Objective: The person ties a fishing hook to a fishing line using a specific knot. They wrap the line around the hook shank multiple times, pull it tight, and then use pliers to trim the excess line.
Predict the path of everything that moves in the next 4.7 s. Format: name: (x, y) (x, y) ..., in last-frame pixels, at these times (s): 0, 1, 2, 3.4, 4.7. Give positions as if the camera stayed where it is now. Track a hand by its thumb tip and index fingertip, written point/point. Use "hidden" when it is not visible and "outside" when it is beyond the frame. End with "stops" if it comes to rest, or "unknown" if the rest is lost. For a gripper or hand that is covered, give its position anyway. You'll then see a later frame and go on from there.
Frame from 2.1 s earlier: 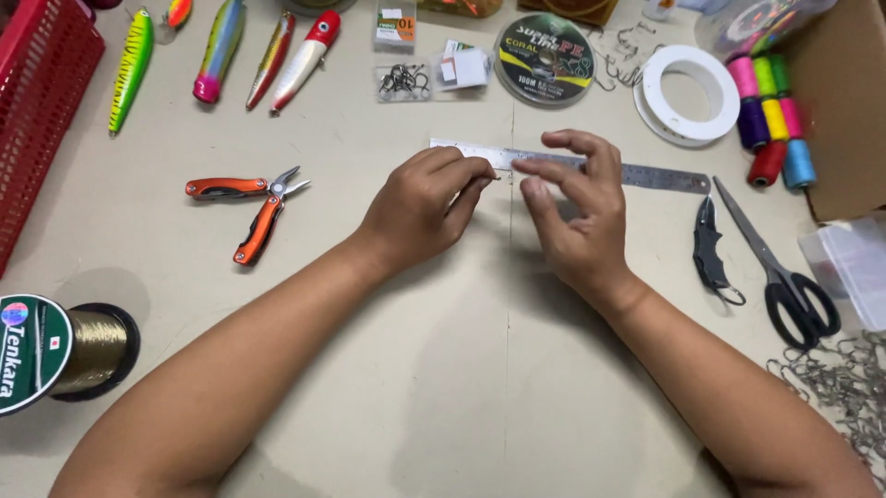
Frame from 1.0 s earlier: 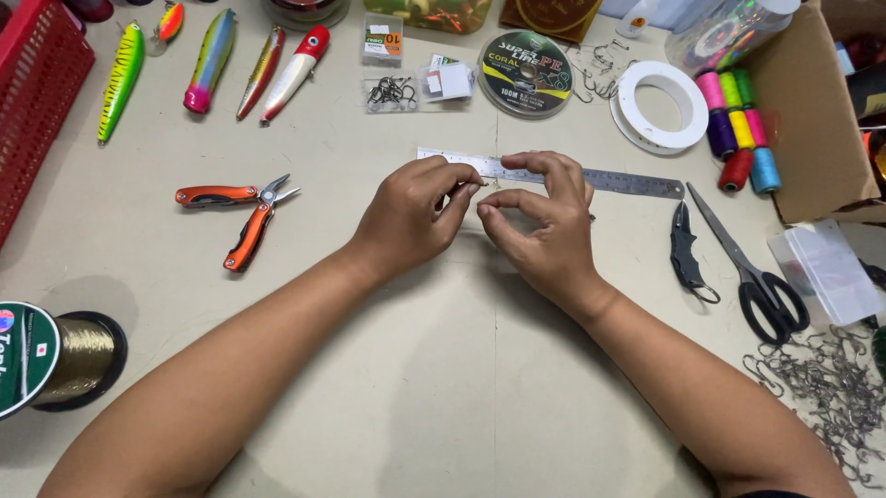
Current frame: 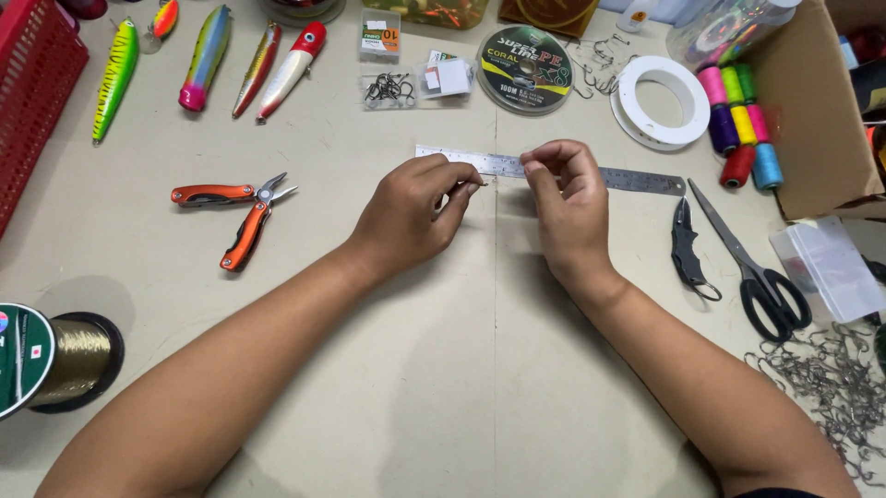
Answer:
small dark fishing hook: (480, 184) (483, 184) (493, 196) (489, 195) (492, 213)
left hand: (467, 186)/(480, 180) (467, 184)/(477, 181) (486, 197)/(491, 193) (478, 194)/(490, 190) (489, 204)/(501, 189)
right hand: (533, 165)/(533, 153) (479, 193)/(490, 198) (505, 178)/(508, 183) (498, 191)/(502, 196) (506, 198)/(510, 207)

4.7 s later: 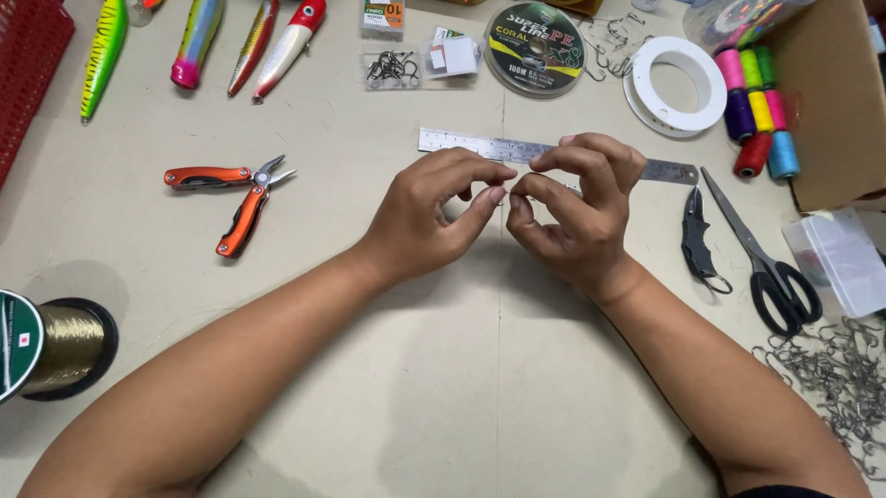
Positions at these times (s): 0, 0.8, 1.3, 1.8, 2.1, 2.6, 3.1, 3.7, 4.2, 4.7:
small dark fishing hook: (501, 201) (499, 194) (503, 191) (508, 200) (496, 206) (492, 209) (487, 218) (491, 206) stops
left hand: (499, 191)/(512, 175) (497, 214)/(507, 182) (499, 194)/(495, 194) (504, 194)/(508, 197) (504, 182)/(509, 186) (504, 179)/(512, 185) (502, 184)/(477, 194) (508, 185)/(507, 193) (503, 179)/(504, 195) (503, 184)/(501, 198)
right hand: (516, 185)/(520, 194) (523, 183)/(525, 190) (517, 186)/(519, 193) (508, 188)/(512, 197) (506, 193)/(511, 195) (509, 196)/(505, 197) (503, 204)/(504, 211) (511, 193)/(509, 199) stops

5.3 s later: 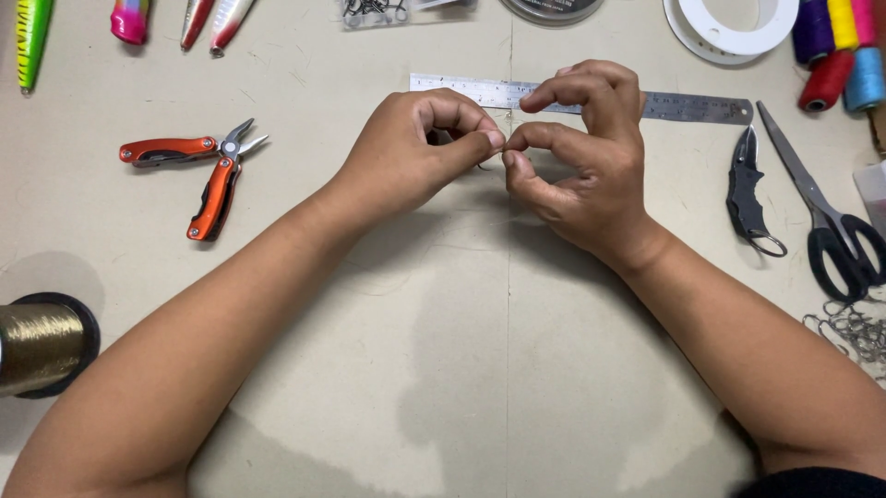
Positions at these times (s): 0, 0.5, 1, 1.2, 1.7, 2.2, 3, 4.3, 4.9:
thin clear fishing line: (482, 212) (482, 212) (481, 212) (480, 212) (470, 211) (463, 210) (485, 208) (502, 225) (505, 227)
left hand: (499, 136)/(490, 154) (497, 135)/(494, 154) (500, 130)/(496, 155) (500, 129)/(497, 155) (497, 127)/(492, 157) (489, 135)/(489, 159) (480, 124)/(505, 115) (501, 110)/(486, 136) (516, 129)/(500, 128)

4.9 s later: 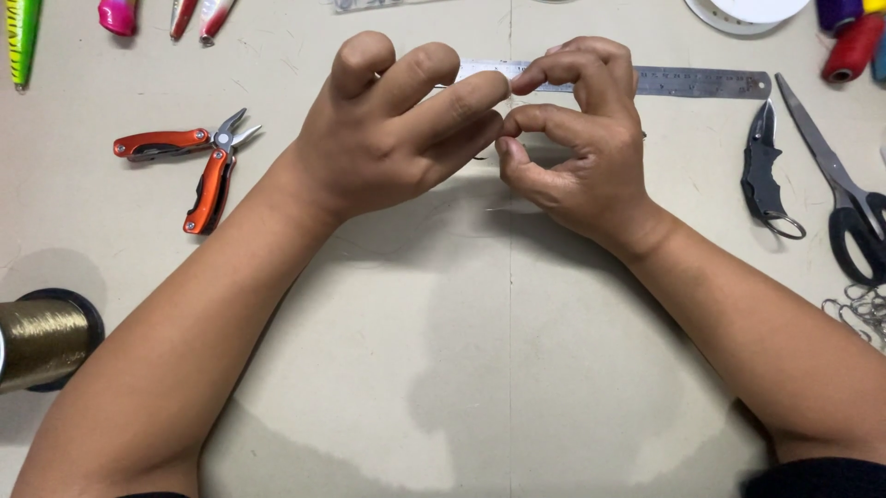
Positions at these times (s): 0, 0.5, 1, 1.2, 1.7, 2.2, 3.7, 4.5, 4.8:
small dark fishing hook: (482, 152) (484, 153) (483, 154) (480, 143) (484, 140) (482, 137) (487, 135) (496, 132) (497, 129)
left hand: (499, 102)/(482, 103) (506, 116)/(486, 98) (492, 110)/(480, 105) (492, 87)/(473, 119) (504, 112)/(500, 119) (501, 100)/(503, 120) (504, 98)/(513, 119) (503, 105)/(505, 118) (498, 108)/(501, 108)
right hand: (503, 126)/(504, 136) (503, 126)/(505, 131) (506, 129)/(507, 135) (508, 126)/(509, 136) (511, 119)/(508, 126) (513, 116)/(509, 123) (513, 110)/(509, 120) (519, 107)/(517, 119) (519, 110)/(523, 123)

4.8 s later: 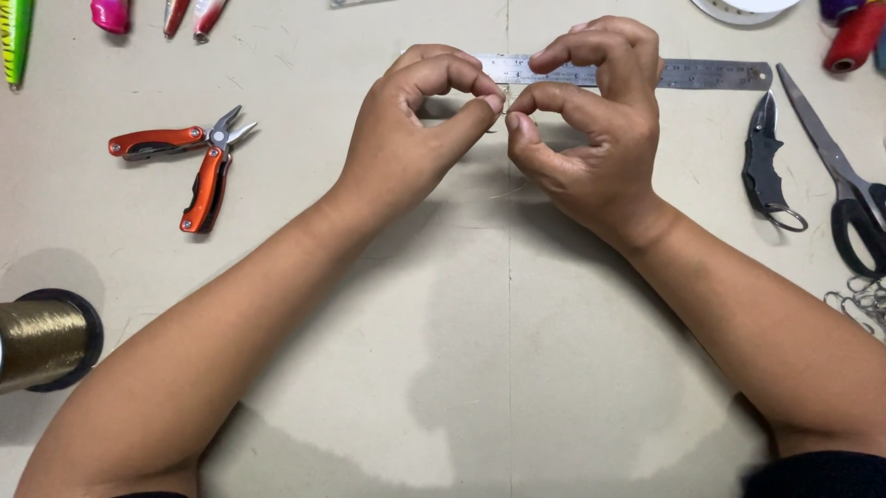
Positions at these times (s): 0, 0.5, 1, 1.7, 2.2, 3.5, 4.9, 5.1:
small dark fishing hook: (494, 125) (501, 121) (506, 120) (502, 118) (499, 114) (524, 69) (511, 79) (509, 75)
thin clear fishing line: (498, 195) (505, 191) (514, 188) (521, 182) (517, 185) hidden hidden hidden
left hand: (494, 103)/(498, 103) (502, 107)/(507, 100) (497, 116)/(511, 114) (484, 139)/(517, 108) (493, 123)/(515, 98) (529, 94)/(548, 82) (521, 95)/(537, 100) (518, 95)/(534, 100)
right hand: (516, 105)/(520, 118) (522, 104)/(517, 114) (527, 103)/(526, 117) (529, 97)/(526, 107) (529, 102)/(523, 110) (541, 66)/(539, 82) (522, 97)/(513, 101) (523, 97)/(514, 101)

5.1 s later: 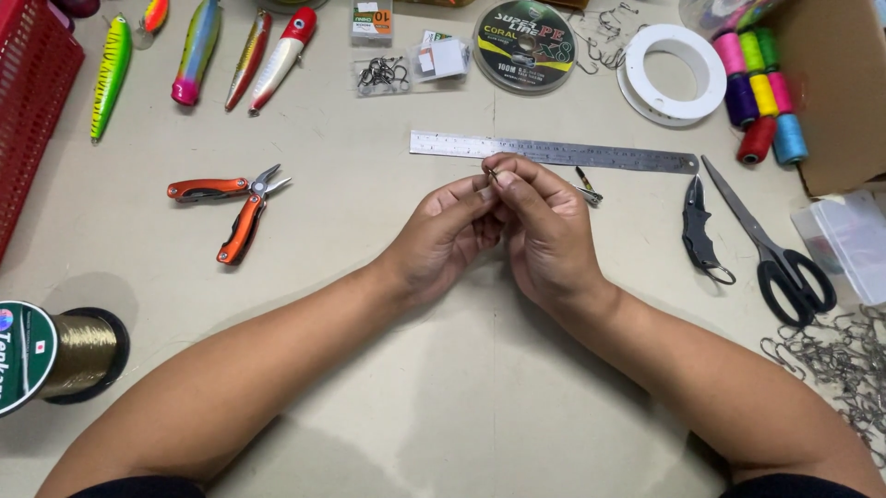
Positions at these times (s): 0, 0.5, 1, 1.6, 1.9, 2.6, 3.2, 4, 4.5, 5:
small dark fishing hook: (490, 174) (492, 171) (486, 194) (474, 221) (478, 211) (475, 222) (473, 225) (469, 213) (464, 208) (467, 199)
thin clear fishing line: hidden hidden hidden (480, 257) (487, 251) (477, 284) (473, 287) (467, 269) (455, 255) (460, 238)
left hand: (497, 189)/(510, 193) (497, 191)/(506, 197) (494, 222)/(508, 203) (461, 224)/(468, 215) (464, 216)/(473, 202) (459, 221)/(465, 217) (455, 221)/(466, 218) (449, 215)/(460, 206) (450, 193)/(458, 179) (452, 201)/(461, 184)
right hand: (500, 191)/(494, 193) (501, 189)/(494, 189) (500, 195)/(502, 195) (486, 224)/(484, 219) (494, 211)/(486, 205) (489, 221)/(506, 241) (495, 226)/(511, 249) (484, 217)/(481, 210) (481, 209)/(477, 209) (482, 205)/(480, 205)

